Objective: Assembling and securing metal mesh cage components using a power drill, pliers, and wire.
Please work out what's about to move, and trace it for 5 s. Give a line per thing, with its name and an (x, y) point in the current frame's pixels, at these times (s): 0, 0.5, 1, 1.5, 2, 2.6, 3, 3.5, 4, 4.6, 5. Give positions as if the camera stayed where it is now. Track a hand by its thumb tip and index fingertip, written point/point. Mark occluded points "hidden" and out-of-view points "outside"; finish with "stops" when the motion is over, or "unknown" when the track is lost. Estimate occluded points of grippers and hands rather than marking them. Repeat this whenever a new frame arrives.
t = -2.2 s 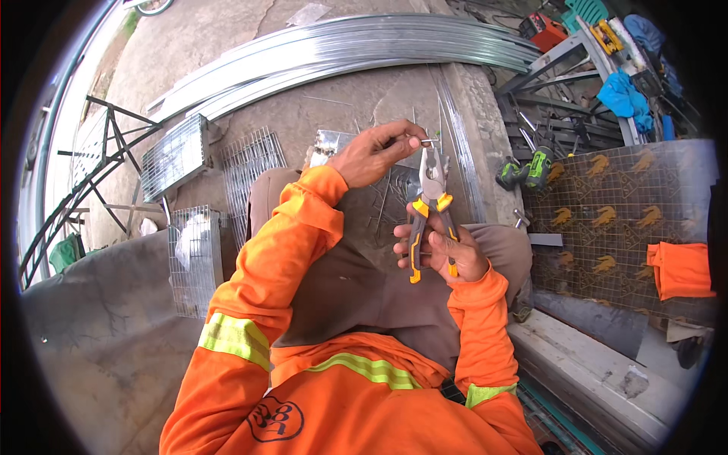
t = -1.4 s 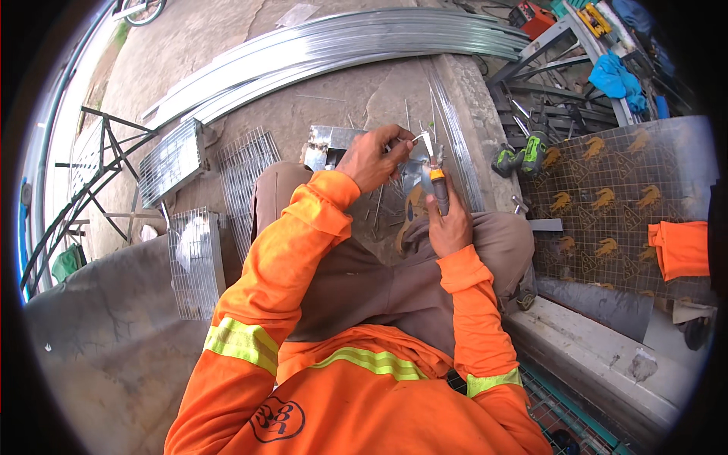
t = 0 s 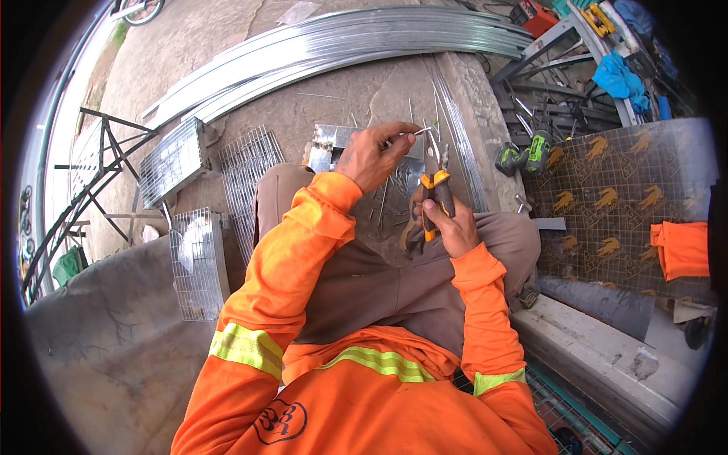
pliers with yellow and grey handles: (436, 182) (437, 186) (439, 188) (441, 190) (441, 192) (437, 185) (436, 188) (441, 187) (439, 183) (434, 190) (437, 197)
right hand: (428, 203)/(422, 191) (440, 206)/(421, 191) (445, 206)/(418, 193) (446, 210)/(420, 196) (437, 205)/(420, 202) (431, 203)/(425, 189) (434, 207)/(421, 195) (433, 203)/(423, 201) (430, 201)/(425, 193) (439, 212)/(419, 193) (445, 222)/(416, 201)

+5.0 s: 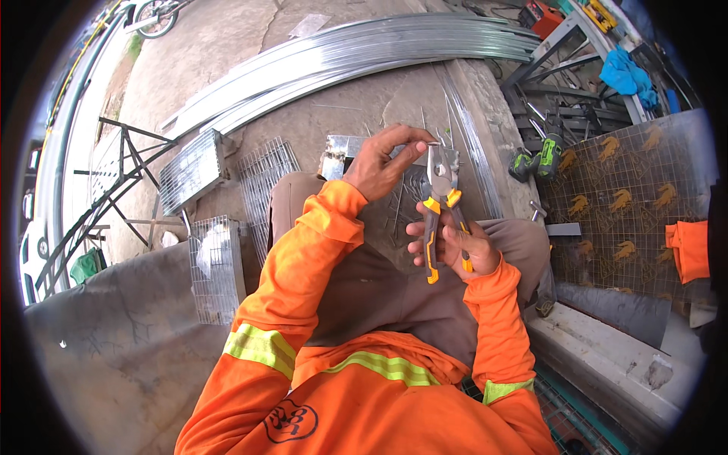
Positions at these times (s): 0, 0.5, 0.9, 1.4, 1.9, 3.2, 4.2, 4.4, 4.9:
pliers with yellow and grey handles: (442, 202) (444, 187) (444, 187) (446, 183) (440, 189) (448, 191) (462, 158) (470, 162) (475, 165)
short bent metal wire piece: (430, 143) (421, 141) (422, 153) (421, 151) (416, 157) (430, 155) (422, 132) (430, 132) (435, 136)
left hand: (423, 146)/(427, 143) (416, 151)/(416, 150) (418, 157)/(419, 156) (417, 158)/(420, 155) (411, 165)/(417, 157) (430, 159)/(425, 157) (444, 147)/(432, 142) (439, 139)/(442, 126) (433, 141)/(437, 135)
right hand: (449, 227)/(422, 208) (437, 210)/(450, 188) (439, 209)/(453, 183) (442, 206)/(455, 179) (435, 212)/(444, 192) (444, 213)/(452, 191) (467, 178)/(481, 159) (475, 182)/(491, 160) (481, 190)/(490, 164)

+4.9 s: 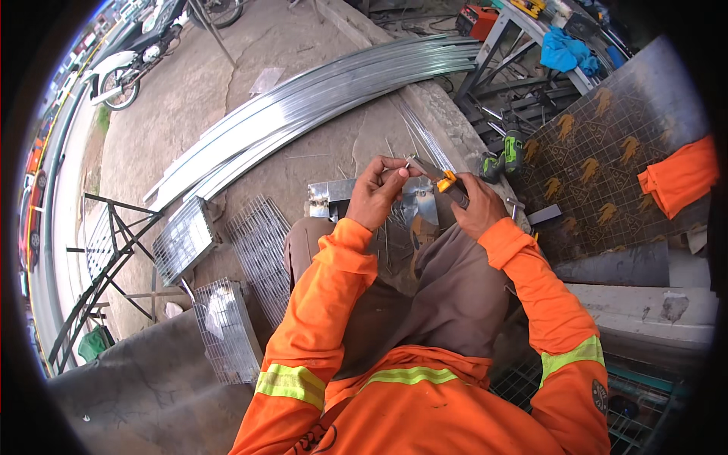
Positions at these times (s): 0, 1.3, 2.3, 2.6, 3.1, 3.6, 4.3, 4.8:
pliers with yellow and grey handles: (446, 181) (439, 182) (439, 179) (440, 168) (439, 171) (432, 168) (435, 165) (433, 195)
short bent metal wire piece: (405, 165) (402, 164) (403, 159) (400, 159) (402, 165) (398, 166) (381, 147) (377, 155)
left hand: (404, 170)/(406, 164) (416, 168)/(416, 162) (414, 166)/(413, 163) (419, 166)/(408, 178) (421, 167)/(410, 187) (415, 166)/(406, 185) (379, 158)/(387, 151) (374, 161)/(378, 154)
right hand: (457, 202)/(459, 177) (449, 201)/(459, 179) (442, 193)/(456, 173) (446, 182)/(457, 164) (444, 182)/(452, 169) (447, 180)/(448, 167) (444, 181)/(442, 150) (421, 205)/(417, 195)

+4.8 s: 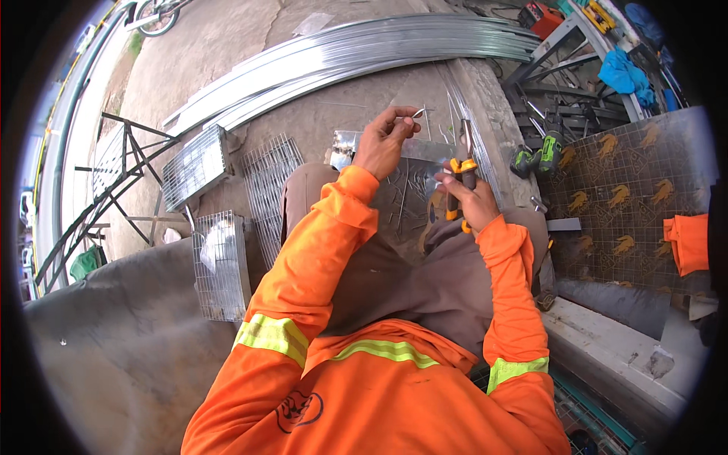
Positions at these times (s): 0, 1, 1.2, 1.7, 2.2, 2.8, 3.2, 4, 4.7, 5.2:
pliers with yellow and grey handles: (464, 171) (434, 178) (435, 178) (435, 177) (435, 178) (435, 176) (438, 175) (433, 183) (426, 180) (415, 170)
short bent metal wire piece: (416, 114) (425, 128) (428, 128) (425, 129) (426, 129) (427, 130) (422, 129) (421, 136) (412, 135) (398, 122)
left hand: (412, 120)/(417, 114) (416, 130)/(420, 126) (417, 130)/(421, 126) (415, 133)/(420, 128) (414, 133)/(420, 127) (415, 133)/(421, 128) (419, 131)/(419, 121) (449, 149)/(432, 132) (442, 148)/(424, 139) (427, 122)/(409, 129)
right hand: (449, 177)/(447, 167) (422, 183)/(414, 187) (423, 182)/(415, 185) (422, 183)/(415, 184) (424, 181)/(415, 182) (423, 182)/(414, 182) (424, 181)/(420, 189) (420, 190)/(418, 197) (413, 197)/(411, 198) (415, 199)/(404, 178)

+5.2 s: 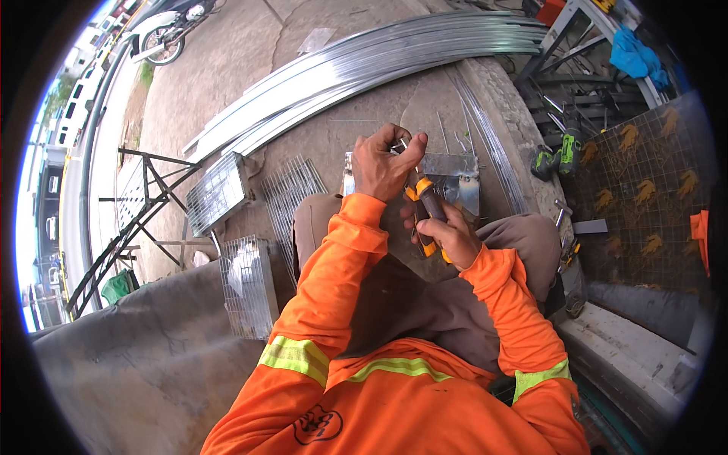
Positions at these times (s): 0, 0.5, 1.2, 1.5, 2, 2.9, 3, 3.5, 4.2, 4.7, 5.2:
pliers with yellow and grey handles: (421, 192) (425, 186) (426, 195) (428, 200) (428, 203) (429, 186) (428, 185) (430, 183) (440, 184) stops
short bent metal wire piece: (398, 144) (400, 143) (400, 153) (403, 156) (404, 158) (406, 132) (406, 120) (408, 122) (421, 142) (422, 148) (422, 149)
left hand: (427, 141)/(411, 150) (426, 140)/(400, 117) (435, 151)/(416, 139) (435, 164)/(415, 161) (437, 163)/(413, 162) (406, 134)/(410, 131) (401, 129)/(406, 126) (401, 128)/(406, 127) (416, 148)/(414, 143) (419, 153)/(417, 149) (420, 154)/(418, 148)
right hand: (422, 224)/(411, 202) (419, 211)/(419, 210) (414, 216)/(421, 218) (417, 222)/(417, 225) (420, 232)/(415, 230) (425, 212)/(402, 201) (423, 211)/(403, 195) (425, 207)/(410, 193) (437, 211)/(442, 197) stops

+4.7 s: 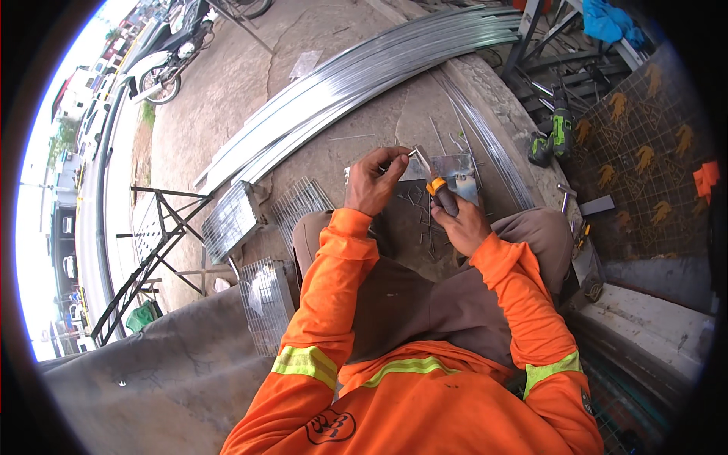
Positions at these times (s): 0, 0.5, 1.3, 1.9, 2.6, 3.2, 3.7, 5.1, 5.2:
pliers with yellow and grey handles: (436, 185) (437, 187) (436, 186) (437, 187) (439, 189) (437, 189) (435, 199) (430, 219) (429, 218)
short bent metal wire piece: (409, 154) (410, 155) (409, 154) (410, 155) (411, 153) (405, 157) (408, 161) (402, 166) (401, 165)
left hand: (405, 159)/(404, 155) (406, 160)/(405, 154) (403, 158)/(402, 155) (407, 159)/(405, 154) (408, 158)/(406, 154) (423, 161)/(413, 143) (435, 176)/(420, 153) (433, 172)/(425, 169) (430, 169)/(425, 168)
right hand: (436, 209)/(438, 199) (435, 209)/(440, 199) (432, 207)/(433, 204) (433, 208)/(438, 202) (433, 206)/(437, 208) (433, 210)/(437, 212) (433, 225)/(432, 223) (427, 252)/(415, 243) (425, 252)/(413, 244)

